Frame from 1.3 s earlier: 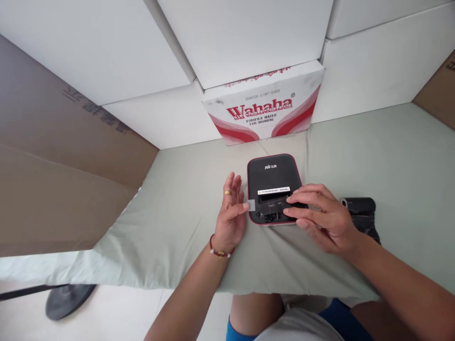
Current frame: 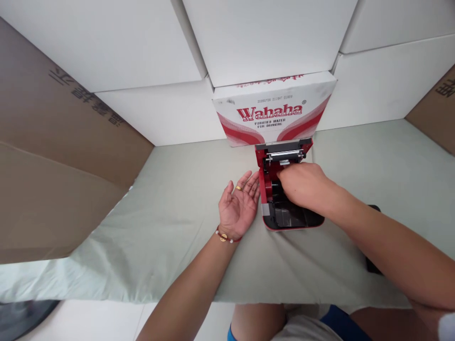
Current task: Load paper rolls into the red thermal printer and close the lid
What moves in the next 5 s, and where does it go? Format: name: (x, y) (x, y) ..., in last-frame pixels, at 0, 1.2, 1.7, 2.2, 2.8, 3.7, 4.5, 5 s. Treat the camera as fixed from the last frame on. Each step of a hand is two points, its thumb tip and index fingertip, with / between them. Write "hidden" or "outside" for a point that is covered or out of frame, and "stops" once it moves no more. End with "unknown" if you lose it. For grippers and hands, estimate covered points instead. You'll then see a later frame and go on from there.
black paper roll with white core: (281, 192) (343, 247) stops
black paper roll with white core: (373, 209) (369, 221) (365, 226) (285, 186) (283, 191) (283, 191) (283, 191) (286, 194)
left hand: (233, 178)/(250, 172) (255, 204)/(238, 208) (254, 202)/(246, 209) (289, 231)/(292, 216) (294, 234)/(310, 220) (268, 219)/(267, 191) (269, 209)/(246, 167) (258, 199)/(256, 171)
right hand: (287, 182)/(283, 185) (369, 208)/(357, 207) (377, 216)/(369, 199) (289, 182)/(279, 171) (320, 123)/(309, 123) (322, 198)/(301, 191) (325, 244)/(303, 226) (294, 191)/(294, 202)

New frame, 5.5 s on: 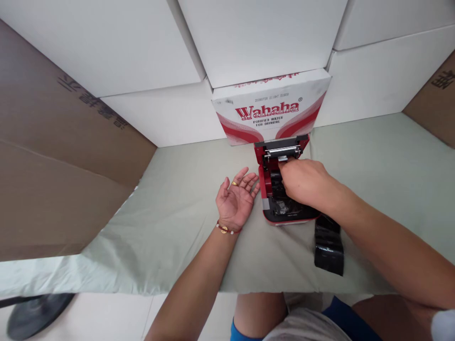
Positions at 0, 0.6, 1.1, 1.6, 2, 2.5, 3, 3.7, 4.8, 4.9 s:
black paper roll with white core: (328, 235) (328, 235) (328, 226) (342, 224) (352, 218) (285, 186) (273, 188) (284, 207) (287, 209) (287, 209)
black paper roll with white core: (279, 187) (372, 203) (375, 207) stops
left hand: (229, 174)/(246, 170) (251, 190)/(235, 200) (252, 191)/(238, 197) (250, 197)/(240, 195) (250, 199)/(243, 194) (253, 197)/(250, 197) (288, 224)/(298, 215) (286, 225)/(299, 218) (267, 202)/(247, 165) (267, 200)/(248, 164)
right hand: (276, 178)/(275, 179) (361, 192)/(367, 192) (325, 206)/(320, 206) (335, 210)/(325, 203) (342, 204)/(328, 195) (288, 180)/(276, 172) (283, 177)/(275, 168) (314, 181)/(296, 179) (324, 230)/(297, 214) (323, 229)/(298, 215)

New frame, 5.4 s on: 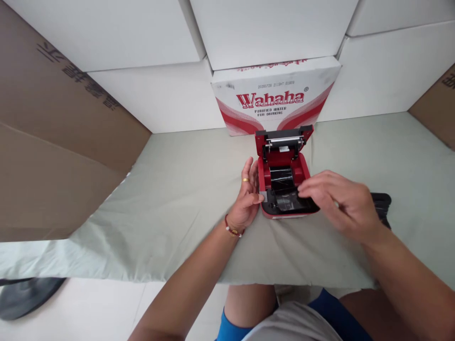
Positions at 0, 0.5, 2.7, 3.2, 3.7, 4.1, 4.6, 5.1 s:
black paper roll with white core: (282, 179) (281, 178) (321, 234) stops
black paper roll with white core: (381, 205) (381, 205) hidden (284, 175) (280, 179) (282, 178) (295, 198) (287, 193)
left hand: (266, 193)/(253, 158) (265, 197)/(259, 160) (265, 197)/(259, 162) (264, 203)/(261, 178) (282, 220)/(293, 205) (282, 223)/(302, 213) (282, 222)/(292, 205) (256, 193)/(263, 174)
right hand: (313, 191)/(299, 200) (291, 174)/(285, 171) unknown

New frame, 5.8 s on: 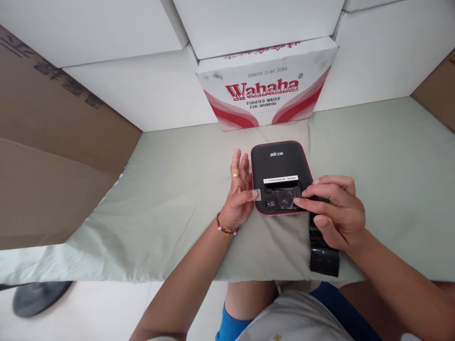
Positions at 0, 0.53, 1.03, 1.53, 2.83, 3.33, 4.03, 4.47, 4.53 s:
black paper roll with white core: (323, 250) (323, 250) (323, 250) (323, 250) (295, 188) (277, 173) (282, 197) stops
black paper roll with white core: (284, 197) (284, 197) (277, 171) (380, 198) (369, 208) stops
left hand: (260, 193)/(241, 151) (260, 191)/(249, 154) (256, 186)/(249, 154) (249, 185)/(245, 186) (254, 184)/(253, 186) (276, 222)/(280, 200) (274, 214)/(285, 207) (263, 215)/(263, 185) (254, 207)/(251, 173)
right hand: (317, 217)/(293, 205) (297, 171)/(293, 187) (277, 171)/(277, 167) (381, 202)/(378, 191) (295, 180)/(292, 166) (283, 163)/(275, 157) (295, 116)/(283, 118) (311, 182)/(290, 178) (312, 183)/(290, 179)

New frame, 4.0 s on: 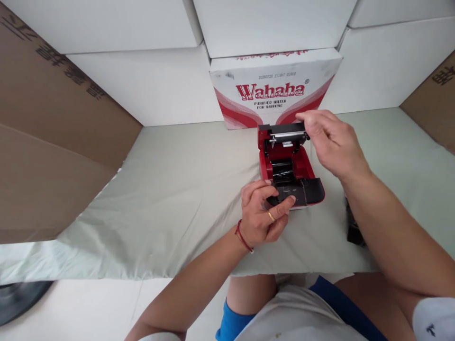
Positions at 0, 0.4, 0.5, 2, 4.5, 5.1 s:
black paper roll with white core: (354, 225) (354, 225) (354, 225) (354, 225) hidden (287, 164)
left hand: (282, 208)/(295, 200) (275, 207)/(277, 178) (267, 199)/(266, 166) (271, 189)/(257, 149) (269, 190)/(263, 155) (273, 196)/(272, 175)
right hand: (309, 114)/(294, 117) (319, 177)/(299, 174) (320, 178)/(299, 174) (322, 203)/(306, 207) unknown

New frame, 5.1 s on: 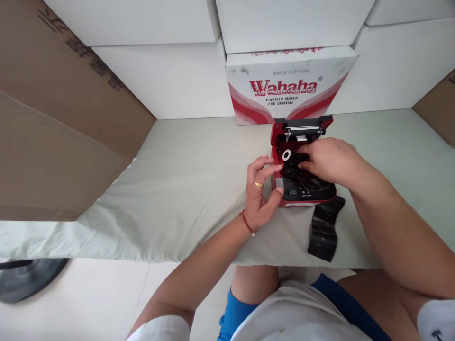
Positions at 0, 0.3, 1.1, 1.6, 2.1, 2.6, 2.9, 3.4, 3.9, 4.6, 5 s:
black paper roll with white core: (295, 160) (296, 159) (294, 165) (294, 167) (303, 187) (304, 181) (304, 181) (304, 181) (304, 181) (291, 167) (368, 175)
left hand: (283, 189)/(282, 168) (286, 194)/(289, 174) (292, 199)/(297, 182) (298, 204)/(310, 196) (300, 203)/(314, 195) (287, 196)/(290, 167) (274, 184)/(279, 160) (277, 178)/(259, 144) (280, 180)/(264, 145) (279, 181)/(264, 147) (279, 182)/(268, 148)
right hand: (301, 162)/(296, 155) (311, 163)/(305, 163) (303, 161)/(297, 156) (343, 118)/(334, 118) (343, 162)/(321, 159) (338, 174)/(319, 171) (340, 174)/(321, 172) (336, 205)/(311, 199) (329, 203)/(314, 202) (289, 168)/(293, 164) (374, 182)/(363, 170)

